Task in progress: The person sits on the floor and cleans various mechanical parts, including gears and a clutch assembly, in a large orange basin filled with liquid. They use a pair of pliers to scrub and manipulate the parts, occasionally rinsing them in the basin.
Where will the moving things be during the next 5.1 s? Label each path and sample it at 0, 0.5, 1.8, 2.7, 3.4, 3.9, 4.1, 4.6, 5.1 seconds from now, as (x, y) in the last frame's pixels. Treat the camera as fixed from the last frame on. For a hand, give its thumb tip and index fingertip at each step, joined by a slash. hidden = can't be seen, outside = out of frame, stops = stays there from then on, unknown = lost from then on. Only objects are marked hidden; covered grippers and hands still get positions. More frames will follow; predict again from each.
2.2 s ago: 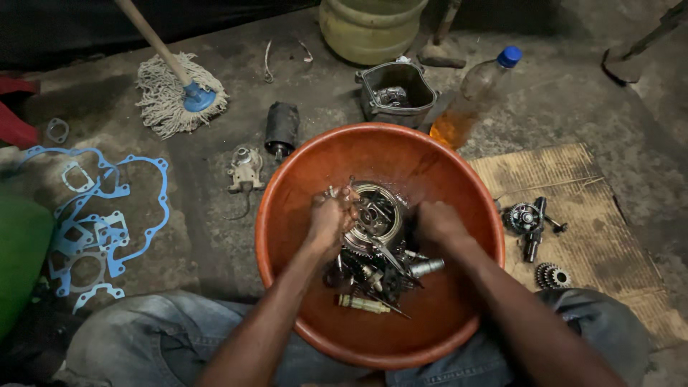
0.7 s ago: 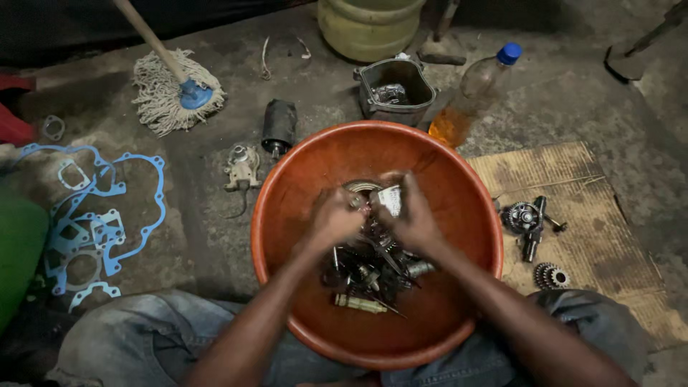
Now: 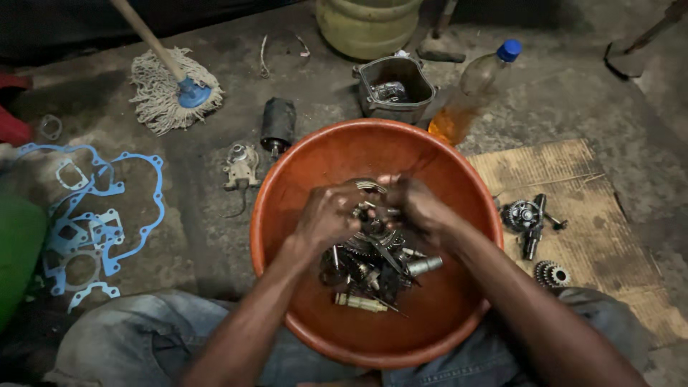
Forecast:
bunch of small metal bolts: (362, 210) (336, 196) (347, 197) (333, 190) (353, 202) (350, 201) (342, 197) (338, 196) (348, 199)
small brush with metal ferrule: (391, 198) (410, 214) (381, 200) (413, 211) (381, 197) (382, 206) (370, 211) (368, 212) (377, 204)
left hand: (351, 215)/(371, 198) (354, 195)/(361, 186) (357, 207)/(367, 207) (348, 192)/(353, 186) (358, 201)/(363, 196) (352, 208)/(357, 204) (359, 199)/(359, 199) (353, 198)/(354, 199) (361, 197)/(359, 200)
right hand: (383, 179)/(368, 190) (417, 223)/(420, 216) (373, 215)/(375, 185) (411, 223)/(417, 220) (372, 197)/(381, 186) (376, 211)/(385, 196) (370, 230)/(371, 215) (366, 221)/(376, 209) (368, 201)/(365, 207)

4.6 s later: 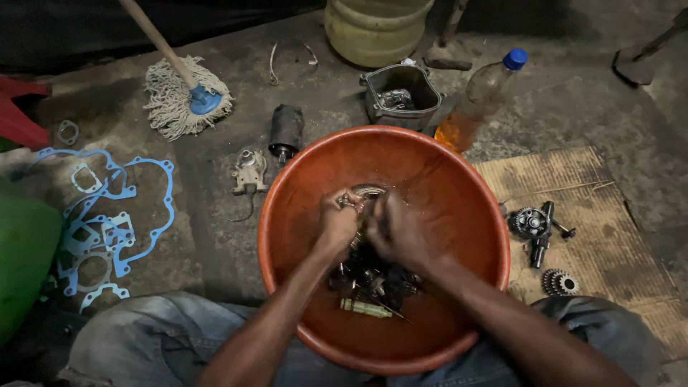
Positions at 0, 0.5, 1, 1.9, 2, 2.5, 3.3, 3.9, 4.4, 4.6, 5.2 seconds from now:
bunch of small metal bolts: (346, 201) (355, 205) (346, 195) (353, 193) (354, 196) (348, 206) (342, 196) (337, 187) (362, 191) (367, 196) (366, 194)
small brush with metal ferrule: (376, 218) (385, 210) (429, 217) stops
metal scissor-like tool with loop handle: (394, 262) (394, 262) (394, 262) (413, 179) (391, 184) (368, 148) (274, 105) (348, 157) (440, 176) (449, 166) (442, 166)
left hand: (361, 204)/(362, 204) (369, 203)/(367, 206) (361, 210)/(370, 192) (371, 193)/(376, 192) (371, 198)/(377, 186) (351, 182)/(359, 192) (241, 150)/(254, 150) (360, 189)/(359, 178) (379, 203)/(379, 195) (392, 206)/(393, 196) (390, 203)/(393, 194)
right hand: (374, 227)/(384, 215) (376, 207)/(373, 212) (426, 218)/(433, 219) (393, 193)/(395, 183) (377, 206)/(374, 191) (364, 170)/(374, 170) (285, 183)/(293, 152) (355, 187)/(361, 172) (423, 184)/(421, 186) (423, 185)/(426, 169) (417, 183)/(422, 171)

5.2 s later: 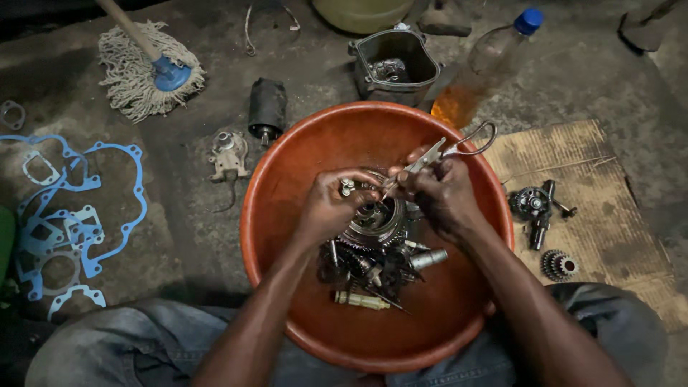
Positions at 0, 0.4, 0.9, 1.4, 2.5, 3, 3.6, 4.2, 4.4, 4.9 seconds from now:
bunch of small metal bolts: (349, 187) (351, 188) (354, 191) (353, 193) (357, 193) (371, 197) (377, 191) stops
metal scissor-like tool with loop handle: (432, 155) (428, 156) (426, 157) (426, 159) (432, 159) (435, 158) (436, 160) (439, 160) (441, 160) (444, 162)
left hand: (375, 196)/(379, 186) (376, 193)/(384, 185) (378, 195)/(386, 185) (372, 195)/(389, 189) (356, 210)/(382, 195) (369, 200)/(385, 184) (365, 204)/(380, 179) (370, 203)/(382, 186) (366, 202)/(384, 181) (383, 193)/(390, 175)
right hand: (404, 174)/(410, 159) (399, 176)/(405, 160) (402, 174)/(405, 163) (401, 179)/(406, 166) (403, 181)/(409, 173) (409, 173)/(421, 173) (405, 173)/(416, 162) (407, 176)/(418, 171) stops

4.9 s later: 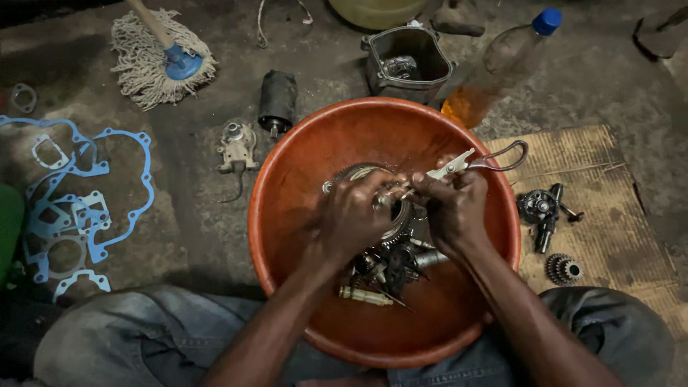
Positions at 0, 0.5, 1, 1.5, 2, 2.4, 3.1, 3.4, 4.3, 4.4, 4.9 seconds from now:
bunch of small metal bolts: (387, 193) (374, 191) (379, 193) (376, 192) (374, 193) (372, 192) (370, 192) (366, 192) stops
metal scissor-like tool with loop handle: (456, 164) (455, 161) (458, 162) (460, 160) (461, 160) (458, 160) (462, 160) (469, 160) (465, 161) stops
right hand: (419, 178)/(432, 171) (422, 173)/(433, 161) (419, 171)/(435, 164) (429, 174)/(440, 164) (422, 172)/(435, 164) (423, 175)/(435, 164) (422, 178)/(438, 170) (432, 176)/(447, 166) (426, 182)/(441, 171) (425, 180)/(440, 172) (423, 181)/(435, 175)

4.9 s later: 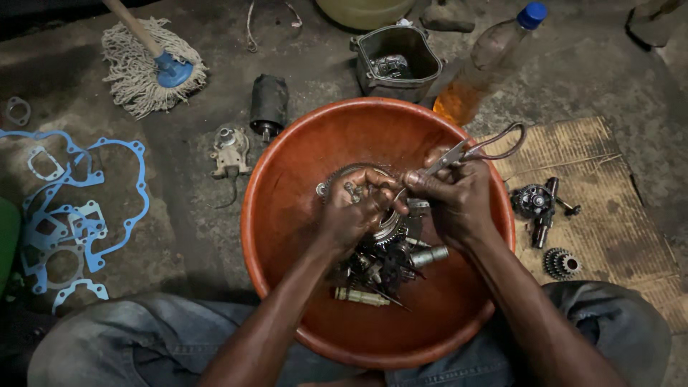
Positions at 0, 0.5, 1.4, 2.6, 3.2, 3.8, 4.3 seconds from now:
bunch of small metal bolts: (356, 192) (354, 192) (354, 189) (342, 185) (339, 186) (363, 194) (364, 196)
small brush with metal ferrule: (418, 205) (418, 205) (418, 205) (421, 200) (419, 212) (399, 181) (397, 180)
metal scissor-like tool with loop handle: (453, 155) (451, 155) (452, 155) (406, 234) stops
left hand: (389, 189)/(388, 186) (387, 190)/(390, 187) (382, 191)/(389, 184) (362, 190)/(375, 177) (360, 187)/(374, 175) (374, 200)/(378, 205) (371, 203)/(370, 205)
right hand: (415, 179)/(427, 172) (411, 179)/(425, 166) (410, 176)/(424, 163) (421, 223)/(428, 200) (426, 216)/(433, 210) (394, 193)/(401, 165) (389, 189)/(395, 179)

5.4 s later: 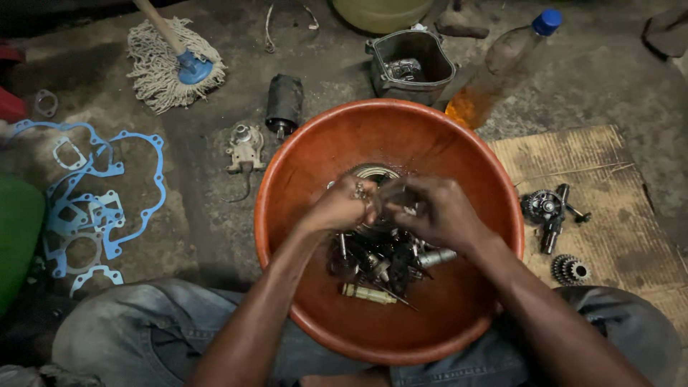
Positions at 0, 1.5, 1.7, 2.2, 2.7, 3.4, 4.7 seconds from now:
bunch of small metal bolts: (361, 192) (364, 187) (365, 188) (366, 188) (367, 189) (367, 189) (343, 194)
small brush with metal ferrule: (399, 197) (425, 220) (425, 220) (425, 220) (425, 220) (425, 220) hidden
metal scissor-like tool with loop handle: hidden (443, 148) (442, 150) (440, 152) (439, 154) (440, 157) (449, 165)
left hand: (373, 206)/(371, 212) (384, 185)/(388, 178) (385, 187)/(391, 180) (383, 193)/(392, 181) (383, 194)/(393, 183) (377, 200)/(390, 183) (347, 176)/(360, 169)
right hand: (395, 212)/(391, 188) (419, 164)/(436, 147) (417, 163)/(433, 146) (419, 168)/(430, 150) (421, 169)/(431, 151) (421, 169)/(429, 158) (440, 184)/(443, 165)

